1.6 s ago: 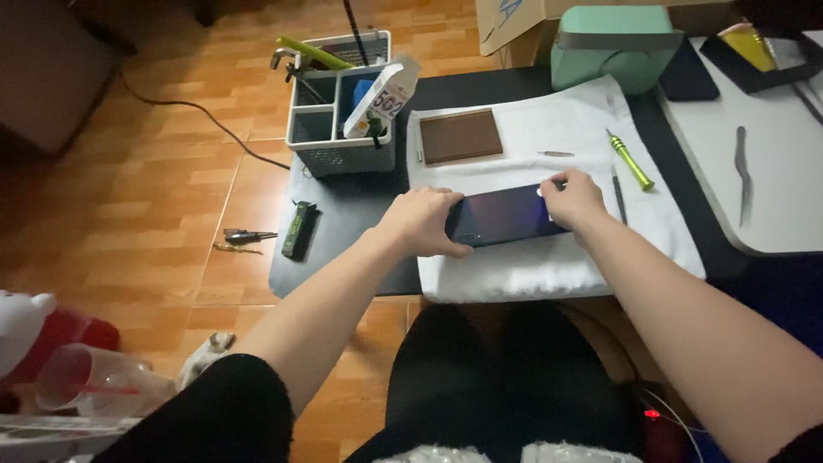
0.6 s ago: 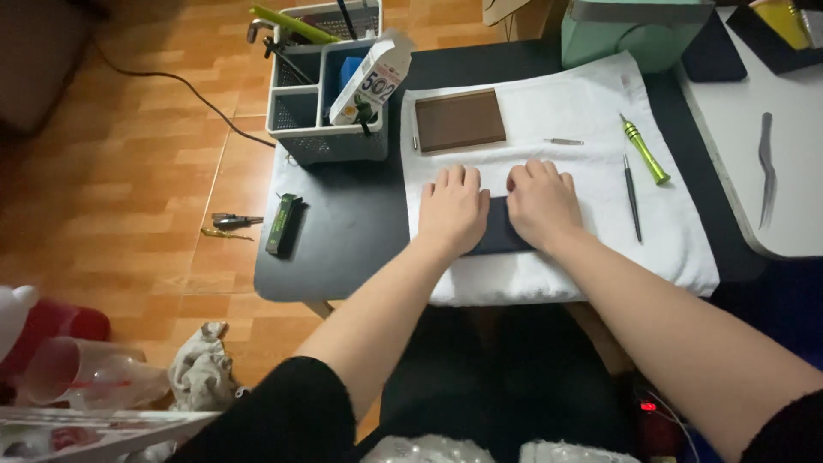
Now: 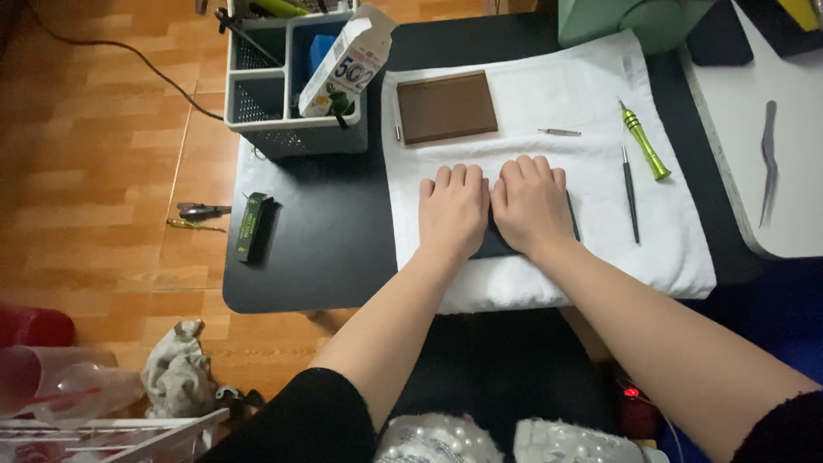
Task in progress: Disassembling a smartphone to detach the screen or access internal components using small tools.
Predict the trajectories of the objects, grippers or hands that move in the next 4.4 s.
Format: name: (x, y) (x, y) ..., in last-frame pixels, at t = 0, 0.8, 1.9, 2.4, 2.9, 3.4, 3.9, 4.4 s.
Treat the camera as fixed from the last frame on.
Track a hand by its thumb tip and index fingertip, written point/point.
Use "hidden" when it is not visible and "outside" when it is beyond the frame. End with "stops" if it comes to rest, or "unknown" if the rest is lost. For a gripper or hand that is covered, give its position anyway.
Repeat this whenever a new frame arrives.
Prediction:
right hand: (501, 181)/(506, 190) (499, 178)/(508, 192) (496, 176)/(507, 189) (494, 175)/(504, 187) (498, 172)/(509, 189) (536, 162)/(548, 187) (542, 165)/(552, 185) (546, 164)/(551, 186)

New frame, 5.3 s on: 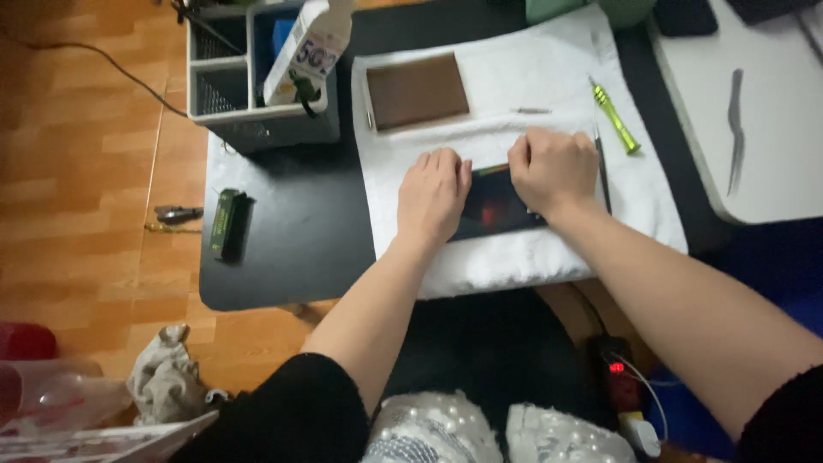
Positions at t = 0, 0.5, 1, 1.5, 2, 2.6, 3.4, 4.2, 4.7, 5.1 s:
dark glossy phone back cover: (490, 202) (494, 200) (494, 196) (495, 185) (440, 135) (309, 191) (321, 220) (318, 224) (311, 232) (325, 235)
left hand: (469, 163)/(455, 175) (465, 163)/(456, 177) (463, 159)/(453, 176) (450, 151)/(447, 172) (383, 133)/(394, 157) (293, 179)/(283, 201) (335, 239)/(290, 195) (336, 255)/(276, 208) (359, 221)/(333, 175) (362, 219)/(387, 190)
right hand: (526, 140)/(533, 162) (529, 140)/(534, 163) (566, 142)/(541, 168) (569, 155)/(540, 178) (540, 177)/(525, 188) (535, 186)/(525, 191) stops

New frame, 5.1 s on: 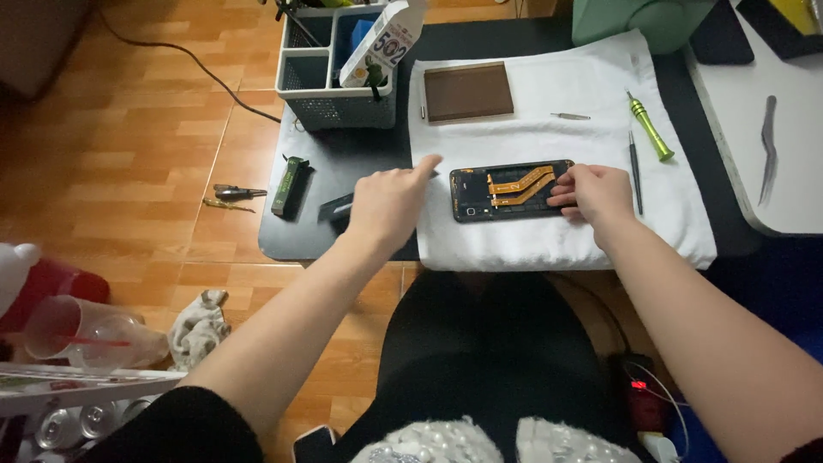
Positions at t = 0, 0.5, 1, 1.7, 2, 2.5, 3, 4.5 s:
dark glossy phone back cover: (373, 199) (434, 204) (383, 202) (377, 186) stops
small silver pin tool: (571, 116) (571, 116) (571, 116) (571, 116) (571, 116) (571, 116) (571, 116) (578, 154)
left hand: (409, 184)/(435, 159) (384, 231)/(398, 226) (404, 266)/(394, 211) (442, 211)/(429, 171) (479, 230)/(459, 152) (466, 215)/(454, 143) (494, 165)/(484, 128) (518, 199)/(498, 142)
right hand: (571, 177)/(559, 183) (571, 179)/(561, 183) (570, 181)/(559, 183) (560, 188)/(555, 181) (591, 202)/(592, 187) (561, 168)/(570, 178) (563, 150)/(562, 137) (580, 135)/(592, 159)

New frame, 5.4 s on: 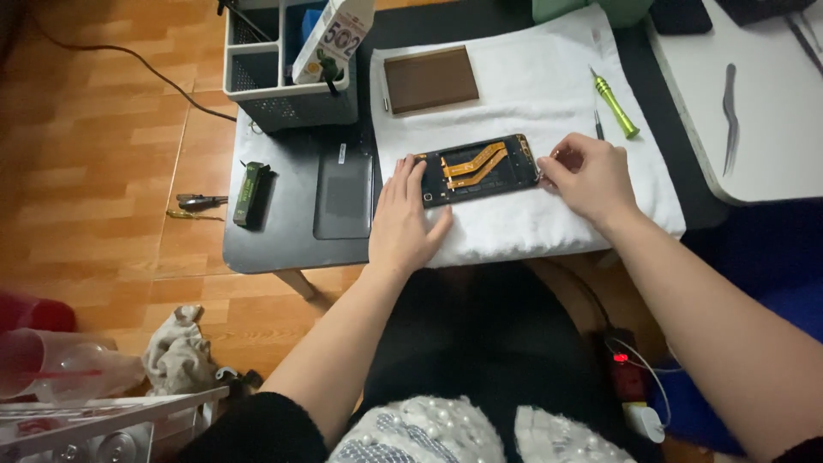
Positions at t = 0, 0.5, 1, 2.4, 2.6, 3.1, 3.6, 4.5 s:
right hand: (540, 168)/(545, 167) (540, 161)/(553, 170) (536, 160)/(561, 186) (534, 161)/(556, 181) (536, 161)/(560, 184) (535, 160)/(550, 179) (537, 163)/(550, 171) (545, 171)/(544, 171)

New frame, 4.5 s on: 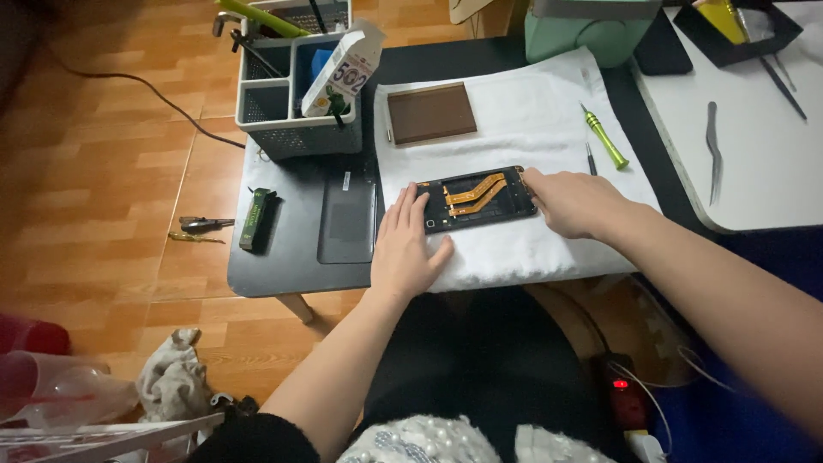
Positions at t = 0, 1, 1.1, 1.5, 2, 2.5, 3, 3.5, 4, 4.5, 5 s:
left hand: (447, 240)/(426, 195) (446, 239)/(424, 192) (446, 240)/(424, 193) (445, 239)/(424, 193) (445, 239)/(424, 193) (445, 240)/(424, 195) (499, 238)/(509, 187) (507, 243)/(524, 209) stops
right hand: (540, 197)/(539, 197) (530, 191)/(525, 189) (533, 188)/(529, 189) (545, 202)/(536, 183) (546, 197)/(536, 183) (534, 196)/(527, 173) (541, 204)/(535, 187) (549, 191)/(549, 182) (542, 199)/(542, 202) stops

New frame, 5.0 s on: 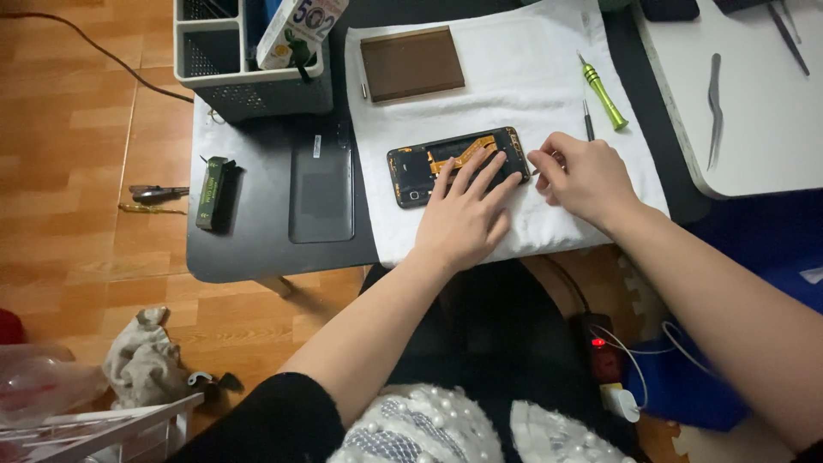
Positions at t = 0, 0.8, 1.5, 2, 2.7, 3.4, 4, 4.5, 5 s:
left hand: (502, 214)/(518, 177) (505, 214)/(518, 177) (505, 217)/(519, 179) (506, 216)/(519, 178) (506, 216)/(518, 179) (507, 217)/(518, 178) (507, 216)/(518, 180) (506, 217)/(517, 179) (508, 198)/(513, 178)
right hand: (535, 156)/(539, 170) (530, 154)/(539, 170) (530, 153)/(542, 168) (529, 153)/(541, 169) (531, 158)/(535, 155) (540, 166)/(530, 152) (534, 181)/(533, 176) (521, 179)/(539, 182) (514, 174)/(531, 178)

